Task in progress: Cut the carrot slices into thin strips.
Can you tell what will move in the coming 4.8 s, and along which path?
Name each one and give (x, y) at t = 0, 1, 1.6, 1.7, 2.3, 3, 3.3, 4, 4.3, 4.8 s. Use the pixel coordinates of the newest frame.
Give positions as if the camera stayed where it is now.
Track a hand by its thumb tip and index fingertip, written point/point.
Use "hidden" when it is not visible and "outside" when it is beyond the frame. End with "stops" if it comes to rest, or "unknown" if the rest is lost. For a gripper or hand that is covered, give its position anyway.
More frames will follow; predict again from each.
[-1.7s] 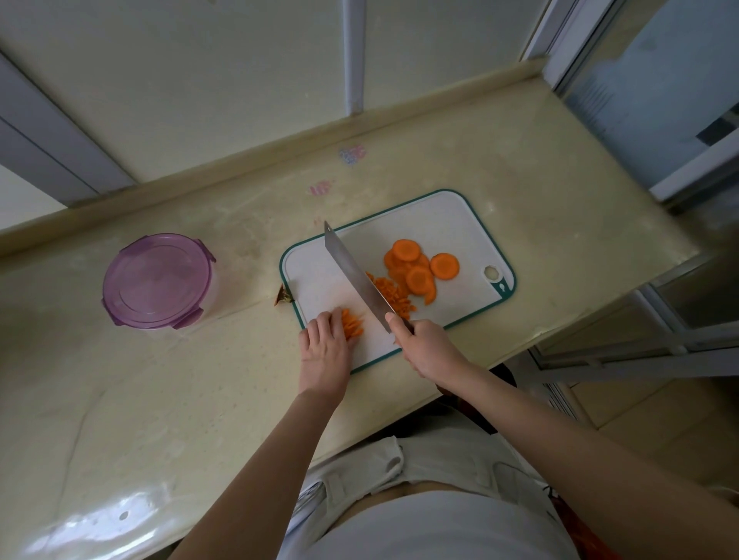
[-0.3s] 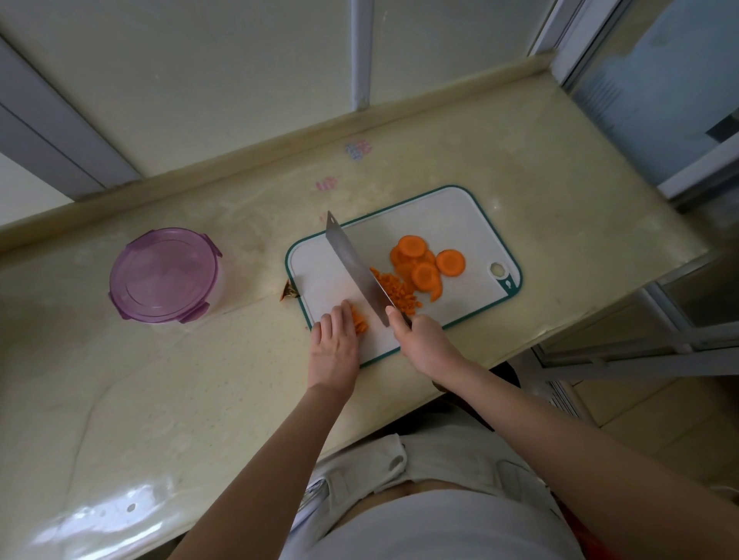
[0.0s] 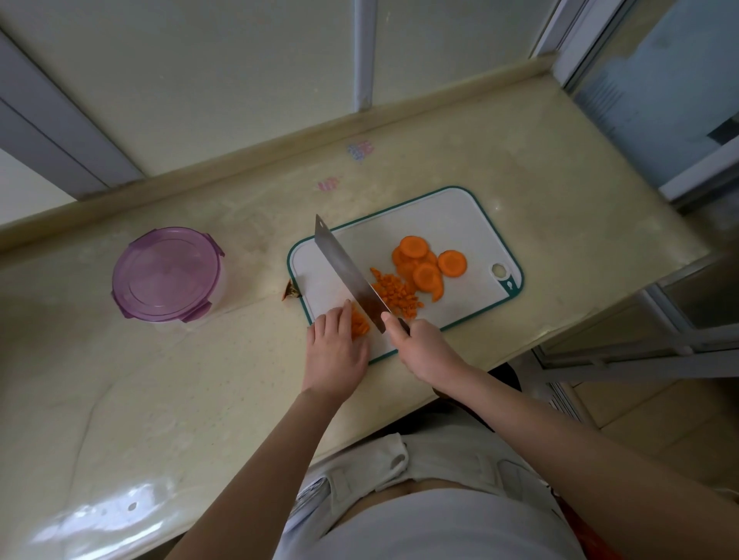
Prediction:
steel kitchen cleaver: (357, 283) (345, 292) (368, 280) (362, 285) (351, 293) (356, 289) (359, 285) (343, 296) (338, 296) (350, 283)
left hand: (364, 332)/(344, 302) (346, 326)/(350, 318) (351, 320)/(351, 306) (352, 319)/(351, 303) (344, 313)/(345, 309) (345, 316)/(345, 315) (343, 313)/(344, 310) (342, 320)/(345, 319) stops
right hand: (381, 313)/(405, 350) (369, 322)/(393, 354) (389, 311)/(407, 343) (385, 316)/(407, 347) (374, 320)/(397, 356) (380, 318)/(400, 350) (382, 313)/(400, 348) (367, 326)/(393, 361) (364, 332)/(389, 364) (374, 306)/(398, 337)

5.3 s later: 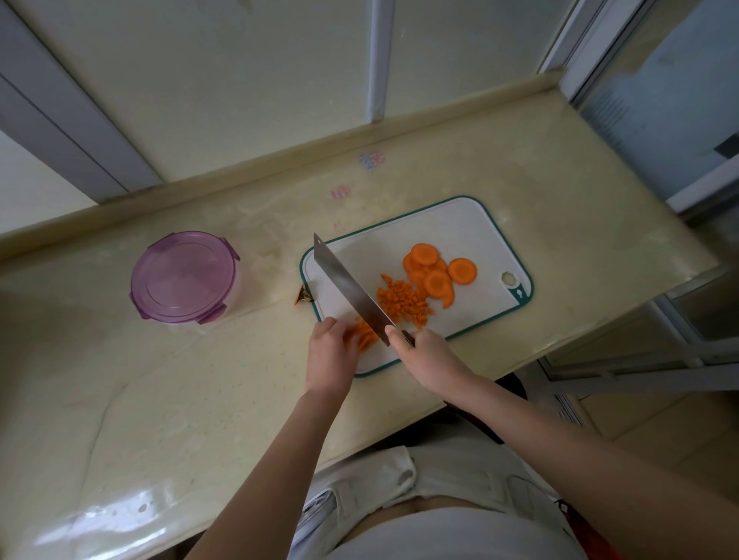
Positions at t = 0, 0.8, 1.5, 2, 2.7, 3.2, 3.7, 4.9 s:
steel kitchen cleaver: (357, 297) (349, 307) (364, 291) (359, 297) (352, 303) (368, 289) (373, 281) (358, 292)
left hand: (356, 332)/(354, 326) (350, 340)/(354, 342) (351, 330)/(360, 323) (367, 341)/(354, 319) (362, 338)/(356, 330) (368, 332)/(361, 321) (374, 332)/(367, 315) (363, 326)/(365, 324)
right hand: (385, 327)/(413, 360) (371, 338)/(398, 369) (389, 318)/(417, 348) (385, 326)/(413, 359) (377, 334)/(403, 366) (393, 313)/(414, 346) (399, 310)/(418, 344) (383, 320)/(411, 349)

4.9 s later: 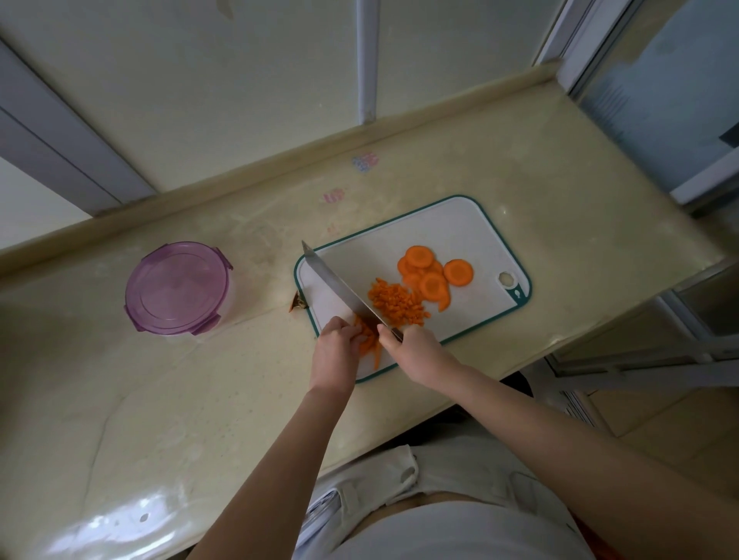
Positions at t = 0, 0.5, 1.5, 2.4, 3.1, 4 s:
steel kitchen cleaver: (351, 299) (374, 283) (363, 303) (354, 305) (370, 287) (357, 306)
left hand: (358, 332)/(361, 330) (362, 330)/(361, 331) (368, 352)/(357, 336) (368, 356)/(365, 347) (371, 351)/(368, 337) (365, 348)/(369, 342)
right hand: (377, 326)/(405, 355) (402, 311)/(421, 346) (391, 334)/(416, 366) (380, 337)/(405, 370) (396, 315)/(415, 347) (384, 334)/(410, 367)

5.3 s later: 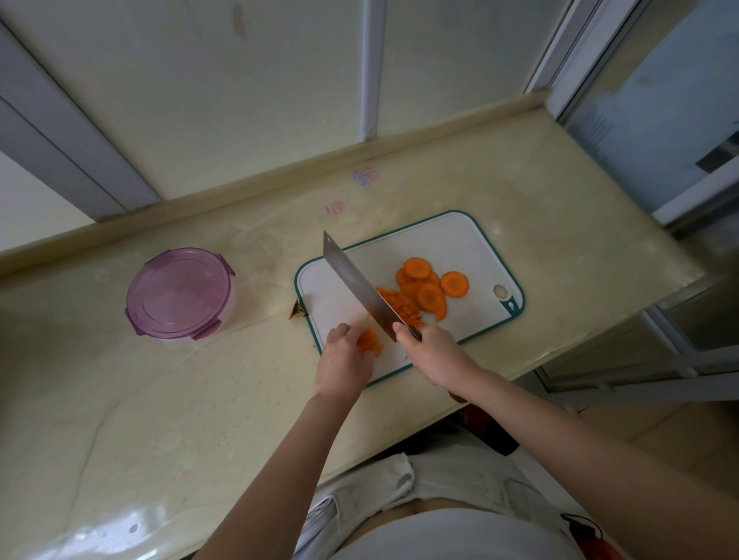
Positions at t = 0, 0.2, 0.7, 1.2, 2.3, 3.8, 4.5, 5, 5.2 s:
steel kitchen cleaver: (367, 296) (361, 305) (351, 313) (358, 307) (360, 313) (362, 304) (347, 315) (360, 305) (362, 301)
left hand: (365, 347)/(367, 329) (366, 350)/(363, 332) (360, 352)/(363, 346) (363, 351)/(365, 343) (362, 345)/(361, 336) (356, 351)/(347, 334) (353, 348)/(359, 342) stops
right hand: (393, 322)/(414, 355) (388, 333)/(412, 365) (380, 343)/(405, 371) (389, 334)/(412, 360) (388, 343)/(413, 373) (391, 331)/(414, 362) (376, 345)/(402, 376) (387, 330)/(408, 358) (390, 329)/(411, 356)

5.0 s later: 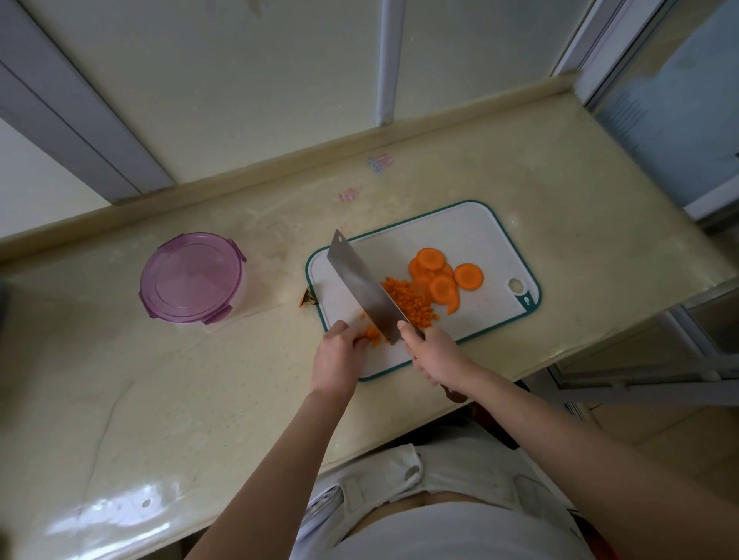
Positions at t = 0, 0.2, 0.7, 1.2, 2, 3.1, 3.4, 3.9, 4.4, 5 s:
steel kitchen cleaver: (371, 296) (372, 291) (360, 302) (355, 304) (378, 288) (361, 301) (375, 287) (371, 293) (374, 286) (367, 300)
left hand: (362, 338)/(369, 333) (361, 338)/(371, 330) (363, 336)/(365, 337) (359, 336)/(364, 332) (370, 331)/(372, 329) stops
right hand: (397, 322)/(417, 351) (400, 321)/(420, 349) (391, 334)/(418, 364) (381, 335)/(404, 366) (404, 318)/(419, 350) (390, 330)/(410, 360) (402, 320)/(419, 350) (396, 326)/(416, 358) (399, 313)/(420, 345) (394, 330)/(420, 362)

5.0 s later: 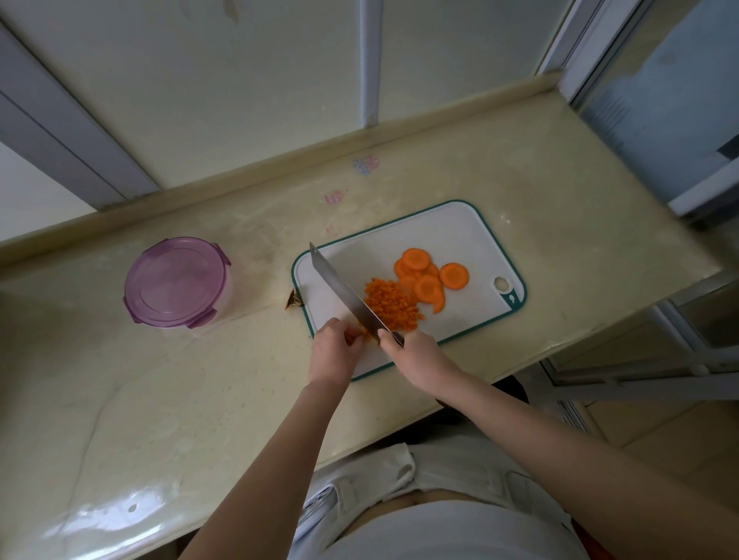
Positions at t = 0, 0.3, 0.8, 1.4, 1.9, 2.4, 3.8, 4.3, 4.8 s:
steel kitchen cleaver: (351, 301) (350, 298) (370, 278) (452, 231) (457, 231) (452, 231) (375, 290) (372, 294) (359, 296)
stack of round carrot slices: (413, 262) (413, 262) (413, 262) (413, 262) (410, 263) (412, 242) (345, 314) (361, 327) (352, 326)
left hand: (356, 334)/(357, 334) (357, 335)/(358, 334) (366, 332)/(360, 334) (414, 275)/(407, 249) (423, 267)/(395, 256) (418, 244)/(403, 235) (350, 315)/(334, 305) (357, 336)/(340, 304) (359, 330)/(339, 312)
right hand: (378, 331)/(403, 361) (376, 326)/(398, 357) (397, 309)/(414, 342) (464, 267)/(474, 301) (472, 266)/(483, 294) (464, 268)/(476, 301) (399, 317)/(412, 350) (395, 326)/(413, 361) (386, 330)/(408, 362)

